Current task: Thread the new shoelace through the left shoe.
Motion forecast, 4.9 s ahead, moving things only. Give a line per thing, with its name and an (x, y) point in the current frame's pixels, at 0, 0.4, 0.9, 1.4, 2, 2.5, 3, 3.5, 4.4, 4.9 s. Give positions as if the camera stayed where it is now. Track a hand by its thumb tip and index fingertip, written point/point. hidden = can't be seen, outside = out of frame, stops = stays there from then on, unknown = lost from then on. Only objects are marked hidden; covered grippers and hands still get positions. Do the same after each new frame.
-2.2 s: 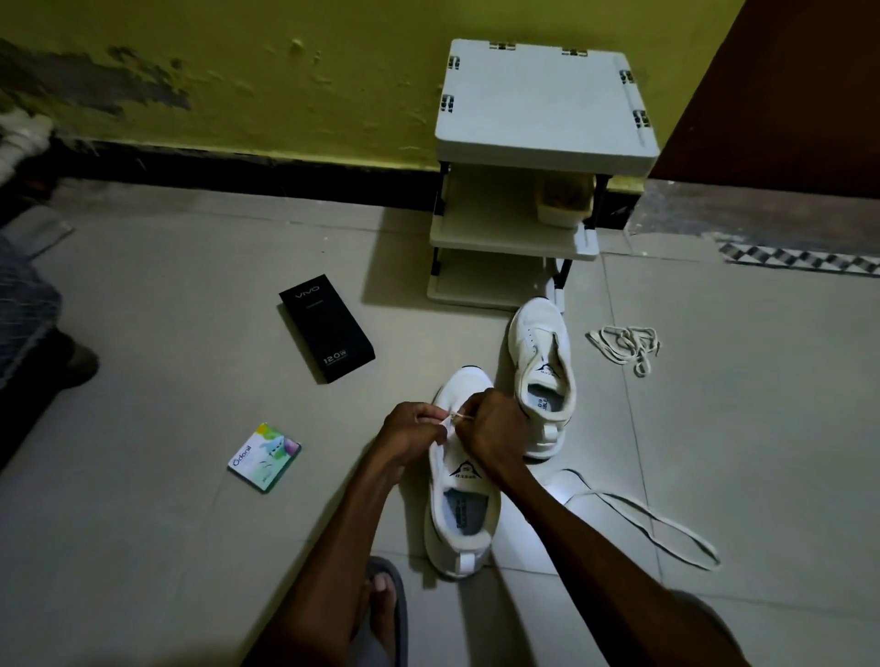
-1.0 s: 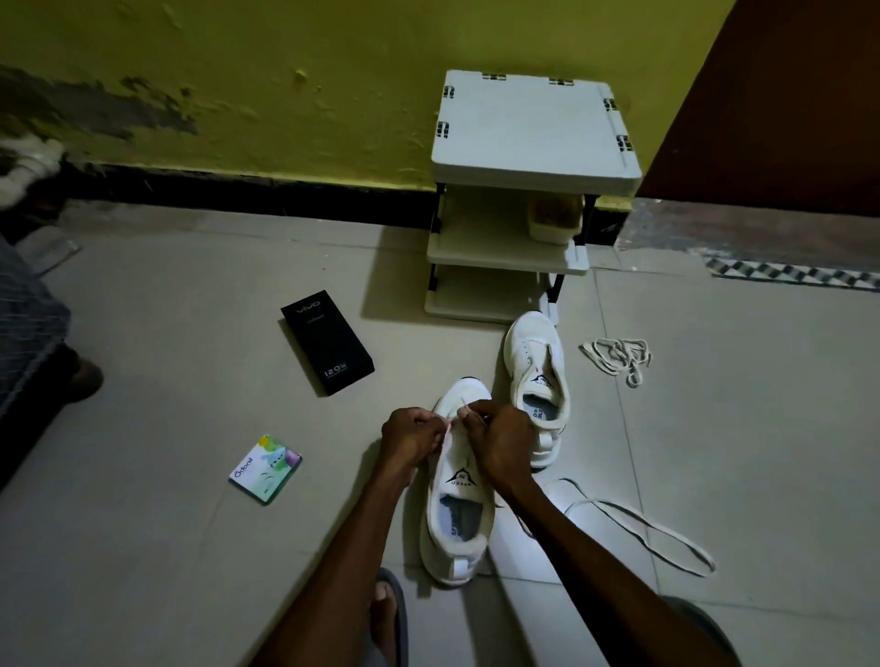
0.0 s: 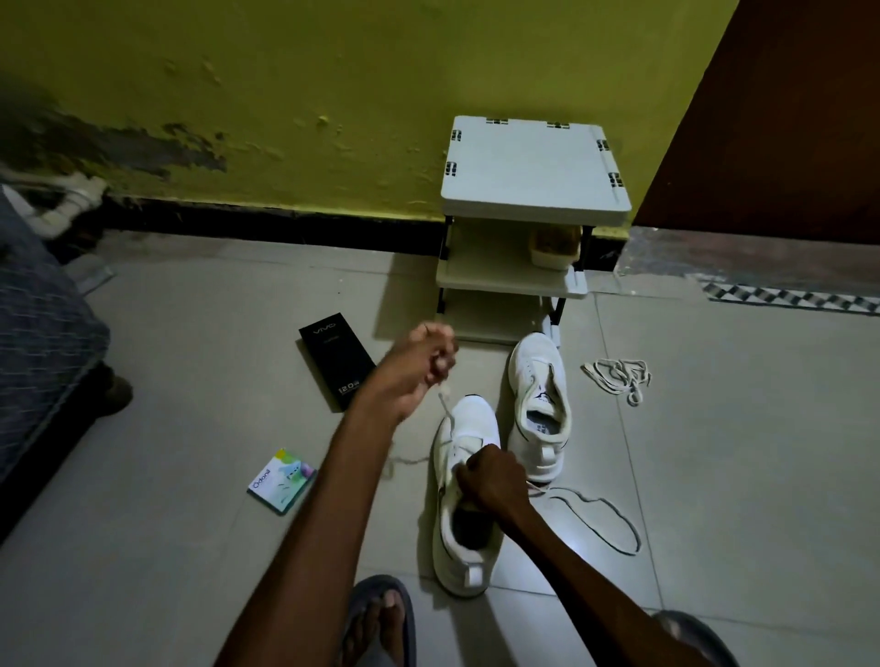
white shoelace: (571, 502) (567, 501) (456, 389) (477, 411) (438, 399) (400, 415) stops
left hand: (445, 341)/(454, 341) (452, 404)/(458, 426) (422, 336)/(400, 344) (478, 409)/(480, 406) (415, 333)/(421, 341) (475, 443)/(477, 442) (471, 449)/(477, 428) (478, 448)/(475, 430) (471, 445)/(472, 430) (471, 442)/(446, 406)
right hand: (461, 463)/(478, 480) (459, 463)/(475, 481) (474, 454)/(481, 478) (495, 404)/(494, 401) (481, 368)/(467, 352) (473, 481)/(495, 474) (506, 474)/(486, 466) (500, 473)/(499, 473) (507, 485)/(495, 469) (491, 458)/(488, 456)

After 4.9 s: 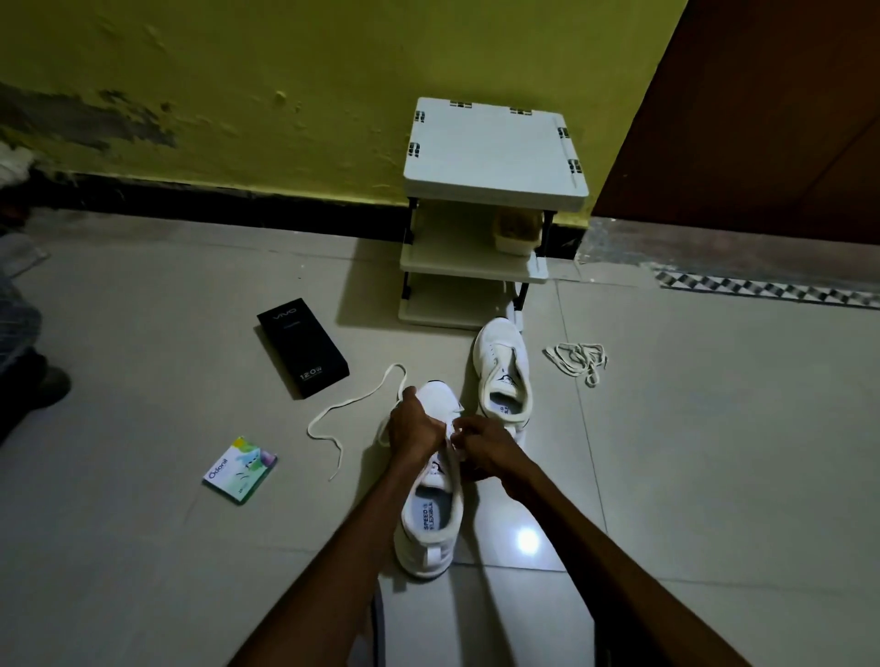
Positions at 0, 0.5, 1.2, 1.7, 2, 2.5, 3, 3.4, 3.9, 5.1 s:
white sneaker: (432, 484) (430, 483) (429, 482) (432, 482) (432, 482) (430, 476) (431, 478) (426, 485) (427, 492) (498, 435)
white shoelace: (362, 397) (364, 397) (360, 396) (378, 390) (419, 407) (424, 406) (434, 371) (394, 384) (455, 321) (439, 334)
left hand: (436, 424)/(411, 389) (435, 431)/(400, 419) (441, 432)/(400, 409) (452, 433)/(444, 408) (406, 405)/(427, 396) (417, 388)/(432, 384) (444, 370)/(435, 338) (420, 446)/(421, 407) (440, 442)/(429, 418) (424, 336)/(439, 345)
right hand: (455, 438)/(452, 437) (450, 434)/(453, 436) (450, 427)/(459, 432) (478, 353)/(470, 359) (447, 423)/(452, 433) (438, 424)/(452, 433) (443, 422)/(449, 436) (455, 390)/(453, 399) (499, 180)/(508, 186) (481, 227)/(479, 237)

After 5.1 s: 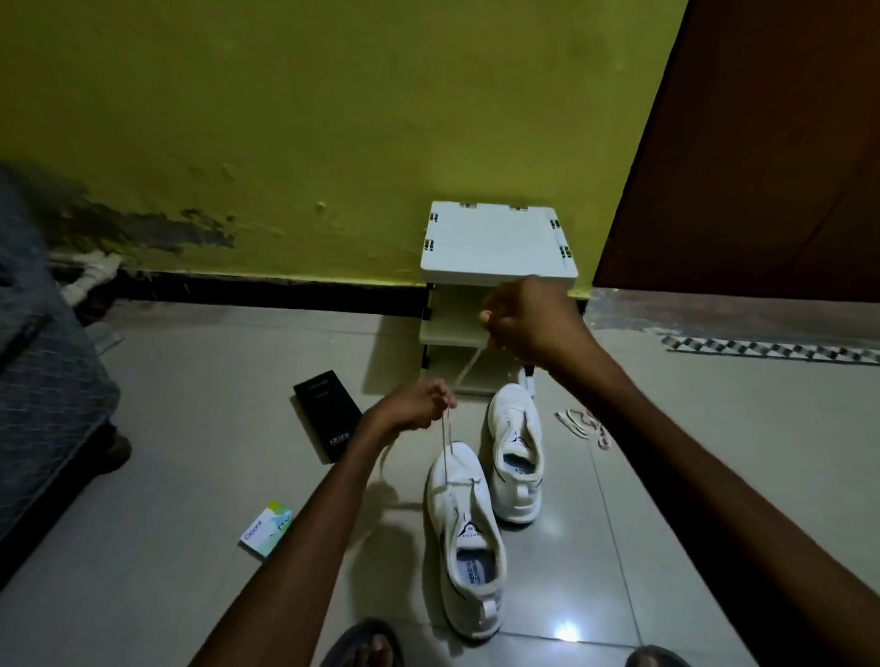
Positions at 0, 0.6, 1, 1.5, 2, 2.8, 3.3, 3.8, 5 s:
white shoelace: (451, 399) (468, 334) (483, 309) (484, 379) (464, 482) (473, 458) (464, 469) (465, 440) (471, 271)
left hand: (440, 402)/(453, 409) (450, 161)/(466, 165) (457, 148)/(478, 132) (455, 234)/(463, 240) (437, 475)/(444, 470) (460, 514)/(456, 474) (458, 503)/(456, 474) (439, 452)/(450, 458) (460, 85)/(473, 94)
right hand: (479, 313)/(479, 320) (518, 177)/(478, 155) (533, 139)/(521, 151) (510, 242)/(508, 264) (482, 504)/(494, 515) (466, 481)/(471, 491) (471, 468)/(476, 475) (503, 448)/(506, 448) (494, 41)/(493, 48)

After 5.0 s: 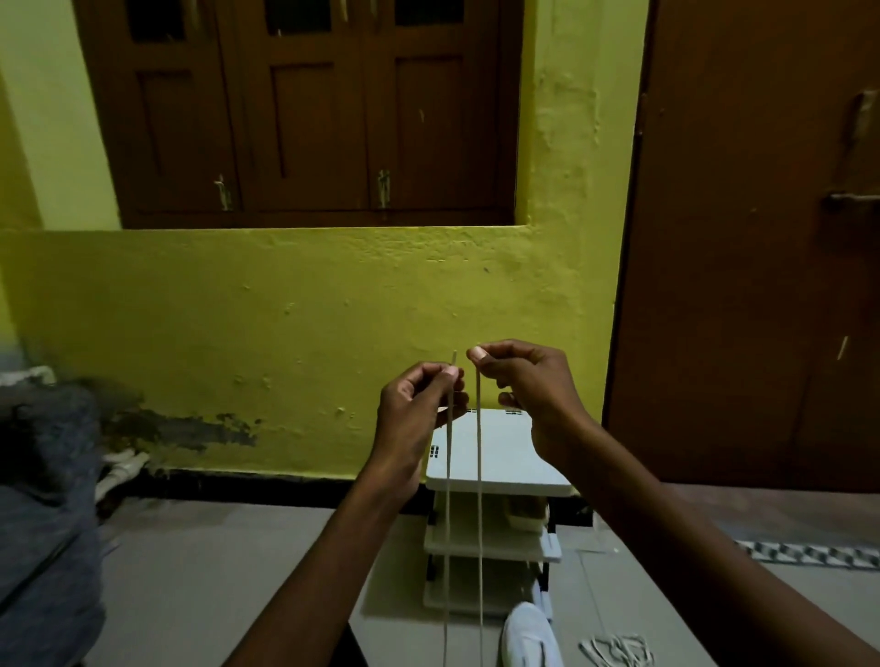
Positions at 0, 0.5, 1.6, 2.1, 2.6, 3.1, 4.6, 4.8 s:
white shoelace: (465, 509) outside outside outside outside outside outside outside
left hand: (452, 369)/(461, 373) (444, 608)/(445, 612) outside outside outside outside outside outside
right hand: (473, 350)/(472, 351) (481, 622)/(477, 621) outside outside (478, 565)/(474, 568) outside outside outside

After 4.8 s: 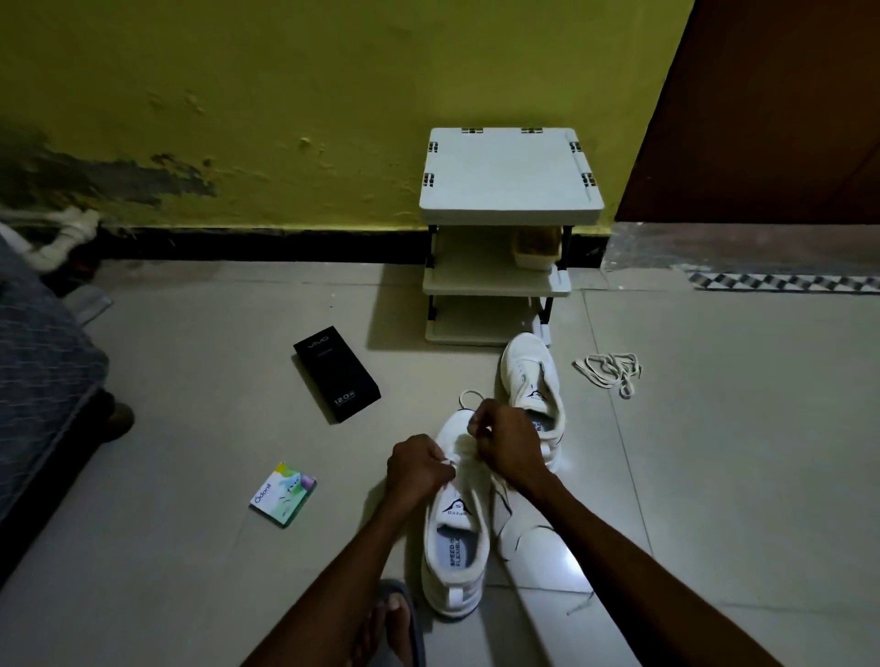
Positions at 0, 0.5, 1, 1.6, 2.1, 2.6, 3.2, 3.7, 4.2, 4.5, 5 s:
white shoelace: (485, 461) (489, 422) (488, 421) (485, 425) (491, 428) (490, 428) (488, 426) (437, 448) (457, 469) (440, 419) (450, 448)
left hand: (448, 470)/(443, 461) (442, 468)/(438, 469) (442, 472)/(441, 469) (440, 469)/(442, 468) (441, 474)/(443, 477) (435, 475)/(439, 476) (444, 471)/(446, 474) (394, 369)/(397, 371) (440, 428)/(449, 439) (395, 284)/(401, 282) (434, 399)/(440, 380)
right hand: (480, 436)/(473, 433) (460, 450)/(460, 446) (460, 453)/(465, 462) (459, 464)/(465, 462) (451, 467)/(459, 471) (458, 465)/(463, 472) (457, 461)/(456, 461) (451, 497)/(481, 503) (456, 495)/(480, 505) (453, 497)/(475, 506) (462, 485)/(468, 502)

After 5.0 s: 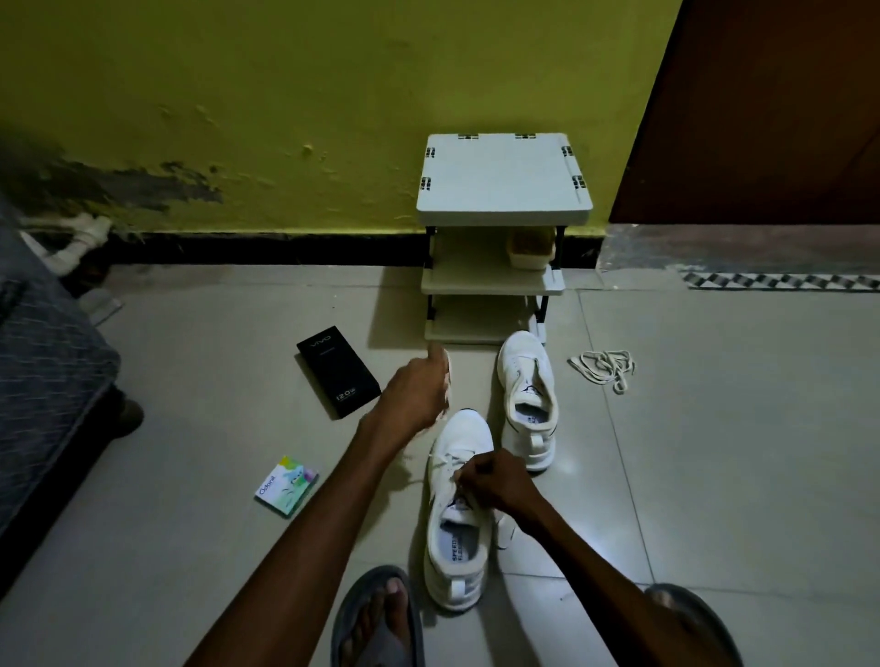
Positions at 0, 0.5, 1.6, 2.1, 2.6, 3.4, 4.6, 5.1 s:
white shoelace: (445, 437) (426, 463) (476, 465) (481, 469) (480, 470) (477, 471) (496, 496) (497, 501)
left hand: (430, 391)/(435, 373) (413, 440)/(418, 430) (464, 465)/(467, 468) (461, 462)/(467, 443) (466, 465)/(472, 439) (467, 471)/(466, 438) (467, 495)/(467, 413) (474, 485)/(466, 446)
right hand: (458, 474)/(464, 491) (475, 489)/(492, 485) (500, 487)/(486, 492) (497, 487)/(486, 488) (483, 480)/(474, 480) (488, 475)/(483, 479) (492, 469)/(488, 479) (494, 386)/(503, 396)

